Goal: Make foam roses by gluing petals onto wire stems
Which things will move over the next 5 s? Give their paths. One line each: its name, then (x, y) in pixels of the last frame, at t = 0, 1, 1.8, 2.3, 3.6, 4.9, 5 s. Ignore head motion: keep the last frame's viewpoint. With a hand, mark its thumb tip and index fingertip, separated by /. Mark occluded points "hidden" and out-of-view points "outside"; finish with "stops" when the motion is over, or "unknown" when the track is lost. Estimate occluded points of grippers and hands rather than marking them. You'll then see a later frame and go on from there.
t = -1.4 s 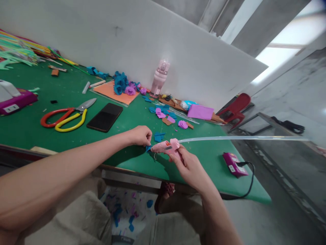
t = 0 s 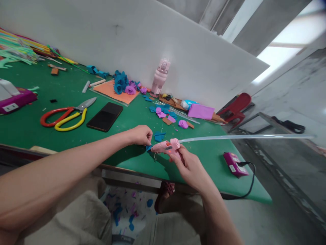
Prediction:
pink hot glue gun: (168, 147) (173, 146) (190, 148) (244, 200) stops
wire stem with blue foam bud: (158, 139) (158, 139) (162, 123) (164, 143) (183, 146) stops
blue foam petal: (148, 148) (150, 149) (161, 141) (161, 159) (184, 143) (187, 145) (187, 145)
left hand: (149, 145)/(148, 145) (149, 145)/(148, 145) (163, 142)/(156, 142) (165, 154)/(159, 153) (180, 161)/(176, 161) stops
right hand: (172, 155)/(169, 153) (179, 153)/(175, 154) (192, 145)/(191, 155) (169, 156)/(162, 157) (189, 144)/(185, 144) (192, 147)/(190, 146) (192, 147)/(190, 146)

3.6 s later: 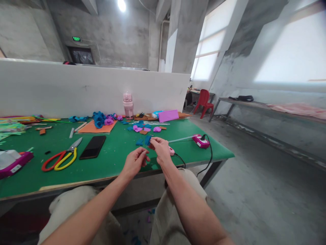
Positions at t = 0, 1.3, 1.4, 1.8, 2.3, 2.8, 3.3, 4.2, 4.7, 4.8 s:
wire stem with blue foam bud: (148, 142) (148, 141) (148, 142) (148, 142) (147, 141) (146, 140) (144, 140) (145, 139) (141, 143) (141, 143)
blue foam petal: (148, 140) (148, 139) (148, 140) (148, 140) (148, 140) (146, 139) (144, 139) (145, 138) (141, 142) (141, 142)
left hand: (148, 151)/(149, 154) (148, 151)/(148, 153) (148, 151)/(148, 153) (147, 151)/(148, 153) (147, 151)/(147, 154) (147, 150)/(147, 153) (147, 149)/(148, 151) (146, 148)/(147, 150) (139, 145)/(139, 148) (139, 145)/(139, 148)
right hand: (150, 139)/(150, 140) (150, 139)/(151, 140) (150, 140)/(151, 140) (150, 139)/(152, 139) (150, 139)/(151, 139) (147, 143)/(149, 138) (143, 145)/(145, 138) (144, 143)/(146, 139) (140, 148)/(142, 145) (141, 148)/(142, 144)

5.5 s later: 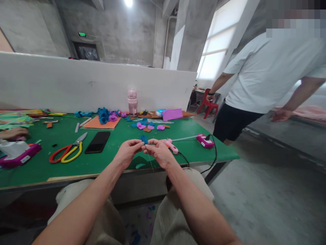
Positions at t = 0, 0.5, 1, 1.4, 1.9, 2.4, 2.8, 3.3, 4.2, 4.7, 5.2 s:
right hand: (146, 146)/(148, 143) (143, 145)/(146, 144) (144, 144)/(147, 143) (143, 145)/(144, 145) (144, 144)/(146, 143) (141, 145)/(143, 145) (141, 145)/(143, 146) (142, 146)/(142, 145) (142, 147)/(142, 147) (142, 147)/(140, 148) (143, 145)/(143, 145)

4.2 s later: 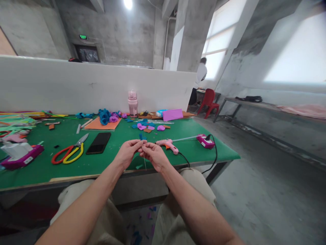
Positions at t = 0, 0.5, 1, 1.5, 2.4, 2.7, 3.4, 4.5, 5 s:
wire stem with blue foam bud: (142, 139) (142, 141) (143, 141) (151, 141) (148, 140) (148, 139) (147, 142) (151, 143) (147, 140)
left hand: (144, 142)/(146, 143) (144, 145)/(140, 147) (146, 146)/(140, 148) (152, 149)/(151, 152) (150, 149)/(149, 153) (150, 149)/(149, 152) (151, 149)/(149, 152) (153, 151)/(151, 153) (144, 144)/(143, 143)
right hand: (142, 147)/(143, 148) (142, 148)/(141, 149) (143, 145)/(144, 145) (152, 138)/(152, 141) (148, 140)/(148, 143) (151, 137)/(148, 144) (147, 141)/(147, 147) (154, 140)/(150, 142) (148, 145)/(149, 146)

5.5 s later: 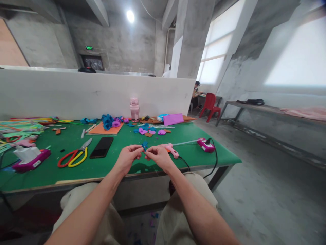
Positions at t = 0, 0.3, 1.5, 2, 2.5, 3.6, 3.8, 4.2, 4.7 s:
left hand: (144, 149)/(144, 148) (145, 150)/(144, 149) (139, 144)/(141, 145) (141, 145)/(143, 150) (151, 153)/(152, 156) (152, 153)/(152, 157) (151, 154)/(152, 156) (142, 142)/(141, 144) (144, 142)/(144, 143)
right hand: (145, 153)/(145, 156) (145, 154)/(145, 156) (145, 154)/(145, 157) (145, 154)/(145, 156) (149, 146)/(147, 148) (148, 149)/(146, 148) (148, 150)/(145, 150) (165, 137)/(164, 139) (170, 131)/(167, 137)

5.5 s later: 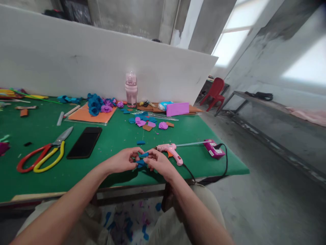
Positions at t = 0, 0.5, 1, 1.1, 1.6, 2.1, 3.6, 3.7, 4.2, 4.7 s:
pink hot glue gun: (170, 150) (170, 150) (170, 150) (170, 150) (170, 145) (163, 155) (148, 164) stops
wire stem with blue foam bud: (145, 155) (139, 144) (140, 144) (142, 147) (142, 147) (143, 148) stops
blue foam petal: (141, 163) (143, 154) (139, 166) (137, 167) (135, 166) stops
left hand: (139, 167)/(145, 159) (140, 147)/(141, 150) (141, 160)/(139, 160) (138, 163)/(136, 163) (133, 162)/(134, 163) stops
right hand: (144, 159)/(144, 157) (148, 155)/(152, 152) (169, 153)/(171, 151) (178, 153)/(181, 150) (174, 154)/(175, 150) (167, 163)/(163, 163) (151, 170)/(152, 173) (151, 171)/(151, 173) (152, 171)/(152, 173) (151, 170)/(151, 168)

